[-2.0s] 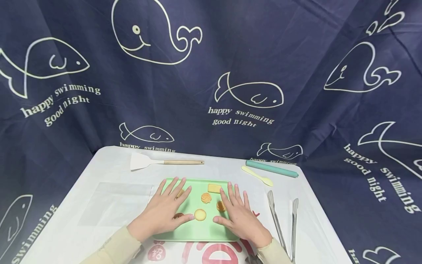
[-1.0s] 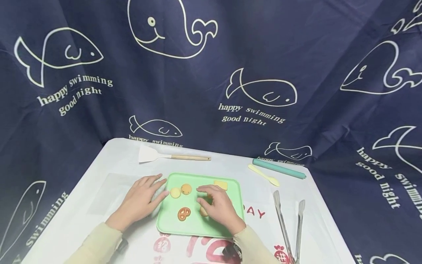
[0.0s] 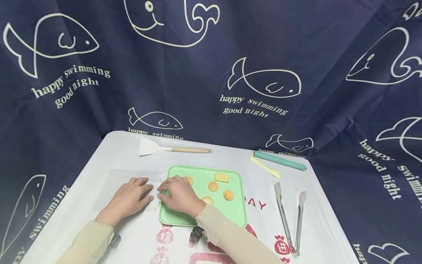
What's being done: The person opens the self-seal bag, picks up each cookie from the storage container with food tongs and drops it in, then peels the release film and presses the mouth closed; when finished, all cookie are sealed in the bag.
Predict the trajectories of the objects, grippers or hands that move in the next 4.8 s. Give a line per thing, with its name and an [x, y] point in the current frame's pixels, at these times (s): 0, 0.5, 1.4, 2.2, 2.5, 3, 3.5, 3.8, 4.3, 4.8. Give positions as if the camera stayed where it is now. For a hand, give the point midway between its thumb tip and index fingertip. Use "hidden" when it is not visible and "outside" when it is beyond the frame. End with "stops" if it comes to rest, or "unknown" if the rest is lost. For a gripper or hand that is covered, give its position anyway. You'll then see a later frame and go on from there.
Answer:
clear self-seal plastic bag: [129, 191] [130, 189] [131, 189] [133, 189] [133, 189] [133, 187] [135, 186] [136, 185] [140, 188] [140, 189]
metal food tongs: [291, 218] [291, 218] [291, 218] [291, 218] [291, 218] [291, 218] [291, 218] [293, 217] [284, 214] [281, 215]
left hand: [155, 193] [155, 189] [153, 188] [150, 176] [151, 179] [151, 181] [150, 179] [150, 177] [157, 181] [158, 182]
right hand: [162, 193] [163, 192] [163, 193] [162, 193] [162, 193] [186, 168] [290, 179] [298, 203] [287, 203] [285, 210]

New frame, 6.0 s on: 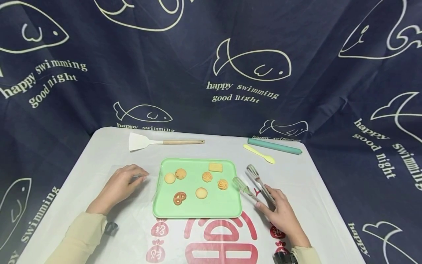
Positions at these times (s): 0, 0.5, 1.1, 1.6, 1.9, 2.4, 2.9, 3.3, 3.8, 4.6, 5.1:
metal food tongs: [261, 197] [248, 198] [246, 198] [242, 197] [242, 197] [240, 197] [239, 196] [239, 196] [227, 194] [183, 189] [179, 189]
round swirl cookie: [223, 184] [223, 184] [221, 185] [219, 185] [219, 185] [218, 185] [217, 184] [217, 184] [204, 183] [159, 183] [156, 184]
right hand: [265, 194] [251, 197] [249, 198] [247, 197] [247, 197] [246, 197] [244, 197] [244, 198] [231, 198] [188, 191] [185, 188]

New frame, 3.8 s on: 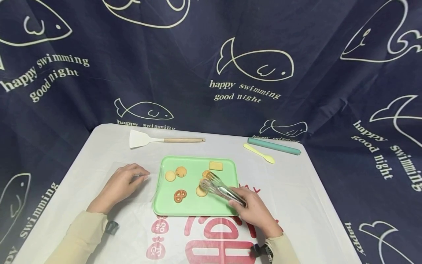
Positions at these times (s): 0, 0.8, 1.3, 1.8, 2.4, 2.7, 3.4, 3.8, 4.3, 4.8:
metal food tongs: [228, 193] [185, 187] [180, 187] [171, 184] [164, 183] [163, 183] [202, 178] [234, 175] [237, 172] [240, 175]
round swirl cookie: [205, 181] [160, 181] [157, 181] [150, 183] hidden hidden [141, 188] stops
right hand: [232, 196] [189, 189] [186, 186] [176, 185] [168, 183] [166, 183] [205, 179] [239, 175] [242, 173] [244, 176]

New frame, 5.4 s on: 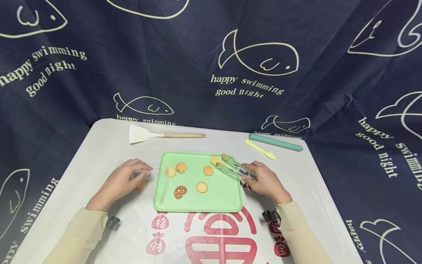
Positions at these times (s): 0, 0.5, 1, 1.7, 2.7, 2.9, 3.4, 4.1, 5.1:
metal food tongs: [241, 172] [244, 174] [243, 173] [241, 173] [243, 174] [242, 174] [234, 175] [206, 181] [171, 180]
rectangular yellow biscuit: [216, 161] [217, 163] [217, 163] [217, 164] [218, 164] [217, 163] [208, 164] [174, 174] [148, 182]
right hand: [246, 172] [249, 175] [247, 175] [246, 175] [247, 177] [247, 177] [238, 178] [211, 183] [177, 181]

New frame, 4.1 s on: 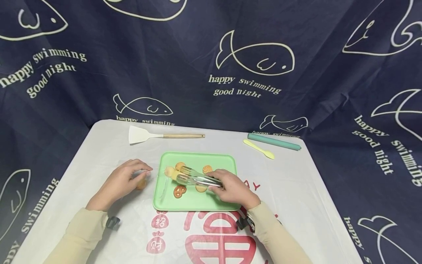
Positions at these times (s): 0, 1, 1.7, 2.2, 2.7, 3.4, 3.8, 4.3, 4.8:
metal food tongs: [205, 180] [170, 179] [163, 178] [163, 178] [201, 176] [229, 178] [234, 174] [236, 172] [231, 174]
rectangular yellow biscuit: [173, 173] [147, 181] [141, 183] stops
right hand: [210, 182] [176, 180] [169, 179] [169, 179] [207, 178] [235, 179] [240, 175] [242, 174] [237, 175]

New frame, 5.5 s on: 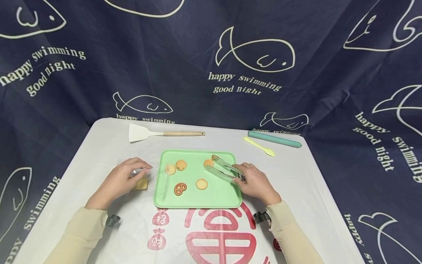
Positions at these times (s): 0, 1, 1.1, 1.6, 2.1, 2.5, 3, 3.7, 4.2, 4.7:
metal food tongs: [230, 172] [230, 171] [230, 171] [229, 171] [229, 171] [229, 171] [226, 172] [207, 175] [184, 177] [173, 177]
round ridged orange cookie: [208, 164] [209, 163] [209, 163] [208, 164] [208, 164] [209, 164] [204, 165] [181, 169] [160, 176] [151, 177]
right hand: [237, 174] [235, 173] [235, 173] [235, 173] [235, 173] [235, 173] [232, 174] [212, 176] [190, 179] [180, 177]

